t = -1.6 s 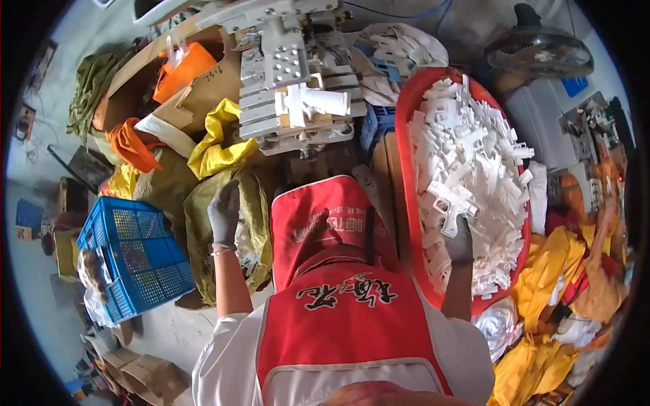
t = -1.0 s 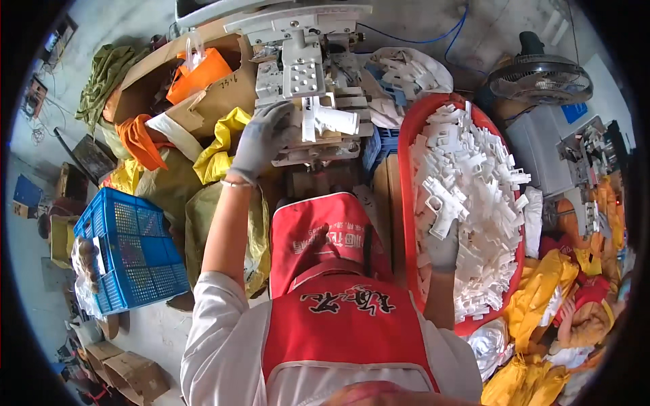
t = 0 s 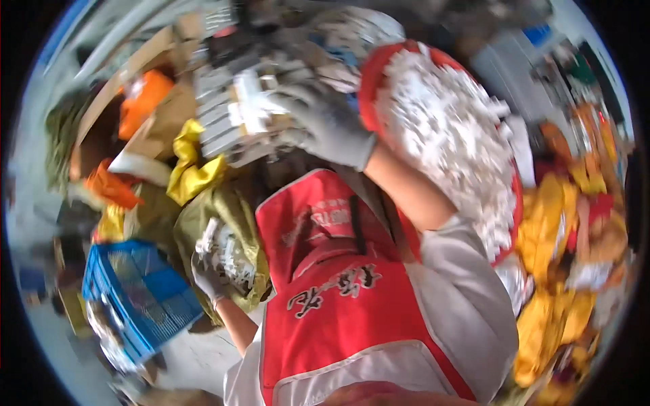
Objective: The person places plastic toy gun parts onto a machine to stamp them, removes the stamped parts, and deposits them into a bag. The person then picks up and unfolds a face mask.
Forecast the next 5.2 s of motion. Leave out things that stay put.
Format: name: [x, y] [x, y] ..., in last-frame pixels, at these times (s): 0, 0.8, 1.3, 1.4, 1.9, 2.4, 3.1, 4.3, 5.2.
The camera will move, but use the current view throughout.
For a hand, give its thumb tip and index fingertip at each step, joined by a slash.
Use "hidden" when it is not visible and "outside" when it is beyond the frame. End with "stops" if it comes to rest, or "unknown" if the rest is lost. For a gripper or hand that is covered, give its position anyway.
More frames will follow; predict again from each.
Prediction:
white plastic toy gun part: [258, 103] [262, 104] [262, 104] [262, 104] [262, 104] [262, 104] [201, 228] hidden hidden
white plastic toy gun part: hidden hidden hidden hidden hidden [411, 111] [261, 103] stops
left hand: [203, 257]/[195, 253] [225, 234]/[225, 227] [226, 242]/[224, 236] [224, 239]/[222, 233] [205, 188]/[202, 178] [236, 124]/[231, 109] [205, 249]/[201, 245] [223, 238]/[222, 233] [226, 239]/[225, 233]
right hand: [285, 135]/[274, 101] [449, 139]/[448, 122] [456, 134]/[464, 133] [464, 143]/[472, 145] [463, 182]/[463, 171] [433, 136]/[431, 121] [297, 108]/[289, 85] [448, 184]/[449, 183] [457, 167]/[459, 157]

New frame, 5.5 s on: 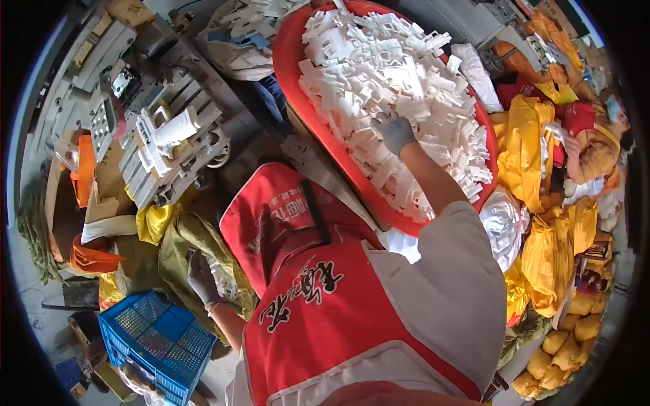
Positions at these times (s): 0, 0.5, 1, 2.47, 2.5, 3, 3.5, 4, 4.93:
white plastic toy gun part: hidden hidden hidden hidden hidden hidden hidden [391, 135] [409, 125]
left hand: [200, 258]/[198, 251] [204, 257]/[203, 251] [204, 255]/[203, 249] [245, 231]/[246, 228] [246, 232]/[247, 229] [243, 228]/[243, 225] stops
right hand: [385, 134]/[374, 118] [403, 120]/[414, 117] [400, 116]/[406, 112] [275, 4]/[279, 0] [266, 5]/[274, 1] [325, 88]/[326, 78] [407, 87]/[418, 74] [401, 144]/[396, 149] [416, 135]/[403, 136]

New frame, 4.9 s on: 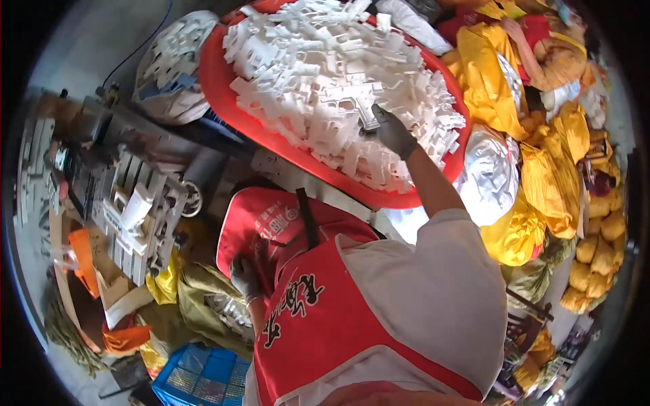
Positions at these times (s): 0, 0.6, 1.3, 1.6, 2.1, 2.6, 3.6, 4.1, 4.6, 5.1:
white plastic toy gun part: [130, 213] [130, 213] [130, 213] [128, 217] [181, 324] hidden hidden hidden hidden hidden
white plastic toy gun part: [360, 101] [346, 102] [219, 109] [200, 106] [132, 217] stops
white plastic toy gun part: hidden hidden hidden hidden hidden hidden [330, 110] [333, 106] [285, 109] [220, 107]
left hand: [243, 259]/[240, 254] [240, 262]/[237, 257] [140, 265]/[125, 260] [137, 240]/[118, 231] [197, 334]/[190, 332] [210, 311]/[205, 306] [205, 297]/[199, 291] [189, 299]/[183, 295] [139, 281]/[127, 276] [141, 241]/[123, 235]
right hand: [371, 108]/[359, 114] [362, 113]/[343, 117] [253, 109]/[233, 108] [232, 111]/[217, 102] [158, 201]/[134, 207] [264, 175]/[259, 166] [343, 111]/[327, 116] [350, 109]/[334, 113] [305, 113]/[290, 110] [245, 122]/[232, 108]

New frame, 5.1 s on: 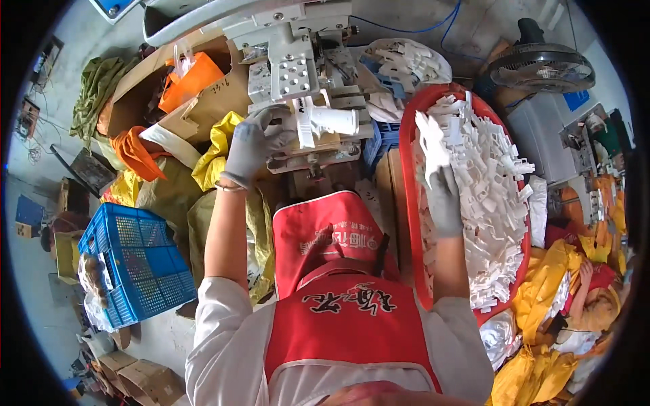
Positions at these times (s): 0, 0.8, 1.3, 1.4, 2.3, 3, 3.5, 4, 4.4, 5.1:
white plastic toy gun part: [321, 121] [224, 230] hidden hidden hidden hidden hidden hidden hidden hidden
white plastic toy gun part: [433, 145] [319, 114] stops
small bunch of white toy gun parts: hidden hidden hidden hidden [493, 259] [394, 232] [397, 238] [422, 233] [398, 221] [385, 224]
left hand: [290, 135]/[284, 114] [213, 245]/[207, 239] [258, 212]/[258, 205] [273, 217]/[274, 209] [384, 234]/[390, 228] [387, 234]/[390, 235] [391, 240]/[396, 244] [406, 248]/[408, 248] [392, 223]/[399, 228] [374, 224]/[384, 228]
right hand: [435, 171]/[433, 153] [379, 144]/[381, 122] [408, 271]/[408, 265] [422, 260]/[422, 254] [483, 269]/[495, 265] [492, 278]/[507, 269] [500, 276]/[506, 269] [423, 261]/[425, 253] [472, 277]/[490, 275] [457, 217]/[466, 205]

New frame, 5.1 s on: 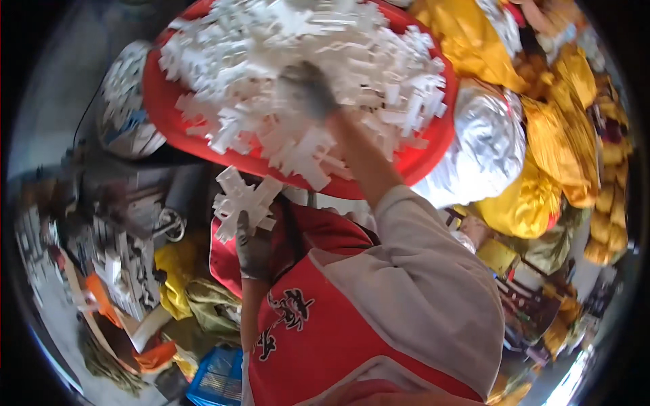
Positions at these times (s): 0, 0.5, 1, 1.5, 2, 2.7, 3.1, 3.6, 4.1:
small bunch of white toy gun parts: [245, 202] [252, 196] [252, 201] [254, 197] [249, 201] [248, 204] [252, 198] [259, 201] [219, 199]
left hand: [238, 218]/[251, 203] [245, 207]/[261, 192] [257, 213]/[264, 199] [253, 208]/[264, 196] [241, 214]/[261, 202] [243, 220]/[257, 206] [248, 211]/[261, 199] [260, 217]/[264, 197] [217, 210]/[216, 197]
right hand: [291, 94]/[279, 79] [315, 175]/[301, 158] [396, 69]/[406, 53] [375, 110]/[368, 100] [281, 116]/[277, 110] [399, 101]/[399, 90] [405, 142]/[396, 133] [277, 198]/[263, 180] [233, 202]/[229, 200]

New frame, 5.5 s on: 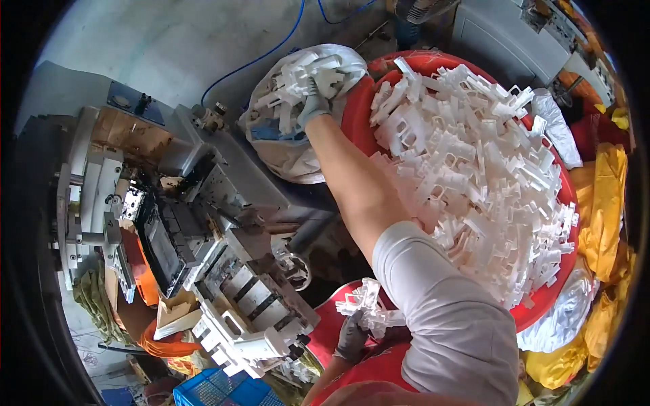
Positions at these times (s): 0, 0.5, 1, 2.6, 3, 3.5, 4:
small bunch of white toy gun parts: [369, 309] [362, 309] [363, 309] [397, 318] [405, 315] [503, 281] [608, 199]
large bunch of white toy gun parts: [303, 78] [288, 84] [299, 73] [621, 169] [617, 192] hidden hidden
left hand: [359, 313]/[370, 313] [357, 316]/[368, 315] [350, 314]/[363, 312] [388, 329]/[396, 321] [402, 334]/[403, 317] [495, 284]/[491, 261] [449, 291]/[451, 274]
right hand: [315, 78]/[307, 80] [302, 87]/[299, 93] [316, 83]/[300, 81] [622, 177]/[619, 169] [617, 200]/[617, 199] [515, 302]/[506, 294] [612, 216]/[606, 199]

